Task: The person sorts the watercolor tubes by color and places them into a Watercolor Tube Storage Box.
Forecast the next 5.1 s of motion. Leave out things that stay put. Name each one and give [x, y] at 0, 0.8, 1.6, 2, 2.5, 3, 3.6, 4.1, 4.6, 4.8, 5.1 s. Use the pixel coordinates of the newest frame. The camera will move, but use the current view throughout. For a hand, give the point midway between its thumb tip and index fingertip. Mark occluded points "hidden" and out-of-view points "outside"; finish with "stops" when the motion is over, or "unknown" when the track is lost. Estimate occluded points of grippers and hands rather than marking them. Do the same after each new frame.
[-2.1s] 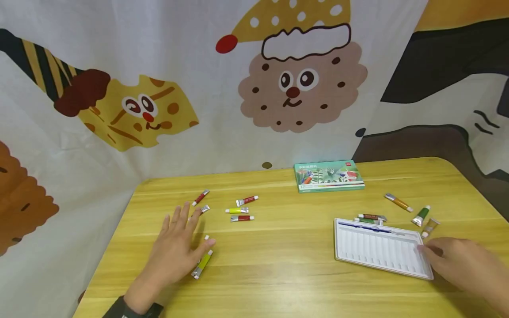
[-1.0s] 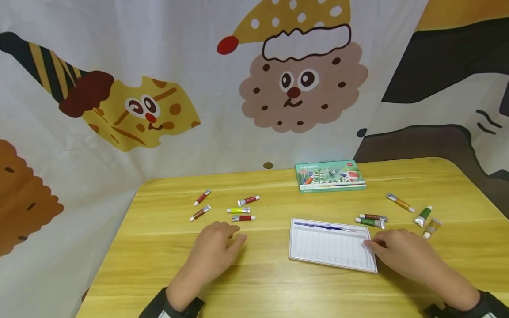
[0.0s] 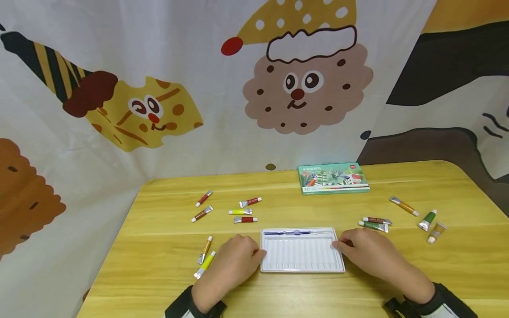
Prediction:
yellow paint tube: [205, 264] [205, 264] [205, 264] [208, 260] [209, 260] [213, 255] [228, 243] [247, 243] hidden hidden hidden
left hand: [263, 261] [259, 260] [209, 254] [209, 266] [208, 269] [212, 266] [232, 247] [255, 239] [265, 256] [266, 260] [267, 262]

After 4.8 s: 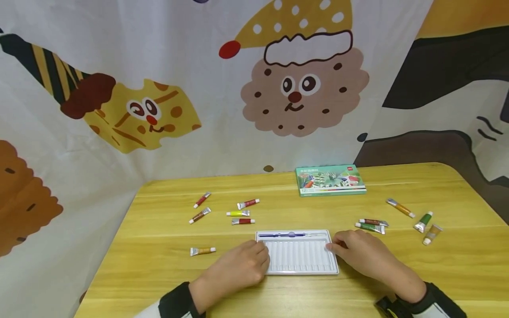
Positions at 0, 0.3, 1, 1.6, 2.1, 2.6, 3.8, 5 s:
left hand: [263, 262] [264, 264] [257, 258] [261, 266] [265, 266] [264, 263] [245, 219] [239, 215]

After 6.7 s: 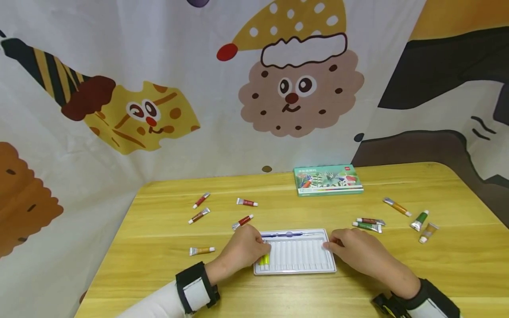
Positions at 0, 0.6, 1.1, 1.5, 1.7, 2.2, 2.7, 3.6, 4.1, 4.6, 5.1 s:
left hand: [266, 254] [269, 254] [265, 263] [268, 266] [268, 265] [269, 264] [260, 259] [251, 220] [250, 224] [246, 223] [254, 220]

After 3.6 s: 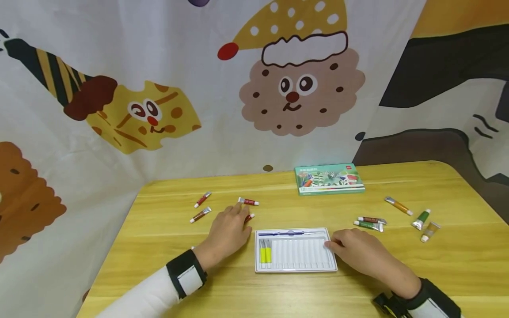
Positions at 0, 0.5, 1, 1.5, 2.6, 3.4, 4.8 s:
dark red paint tube: [247, 218] [248, 219] [245, 216] [249, 216] [274, 256] hidden [274, 254]
left hand: [252, 219] [251, 223] [247, 222] [255, 219] [276, 263] [277, 264] [275, 261]

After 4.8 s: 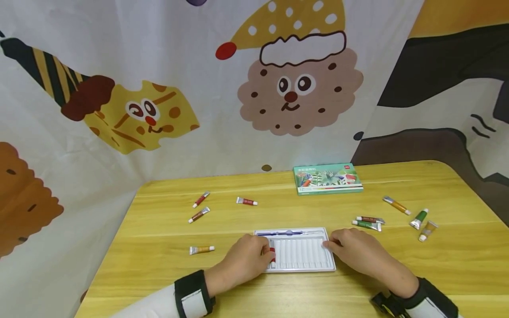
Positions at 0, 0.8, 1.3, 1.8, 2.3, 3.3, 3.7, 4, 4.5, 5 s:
red paint tube: [201, 199] [201, 199] [201, 199] [201, 199] [201, 199] [201, 197] [202, 198] [202, 198] [214, 203] [243, 219]
left hand: [273, 261] [274, 255] [273, 252] [239, 220] [215, 196] [205, 196] [205, 202] [206, 203] [220, 205] [250, 224]

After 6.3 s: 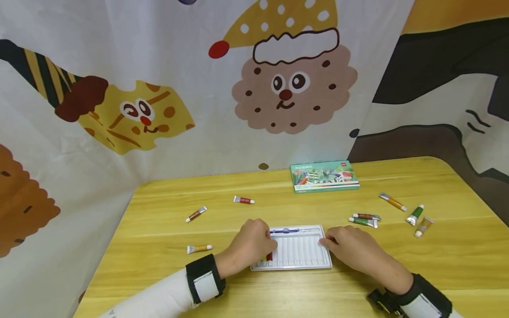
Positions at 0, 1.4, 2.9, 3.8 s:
left hand: [270, 249] [272, 256] [271, 248] [249, 205]

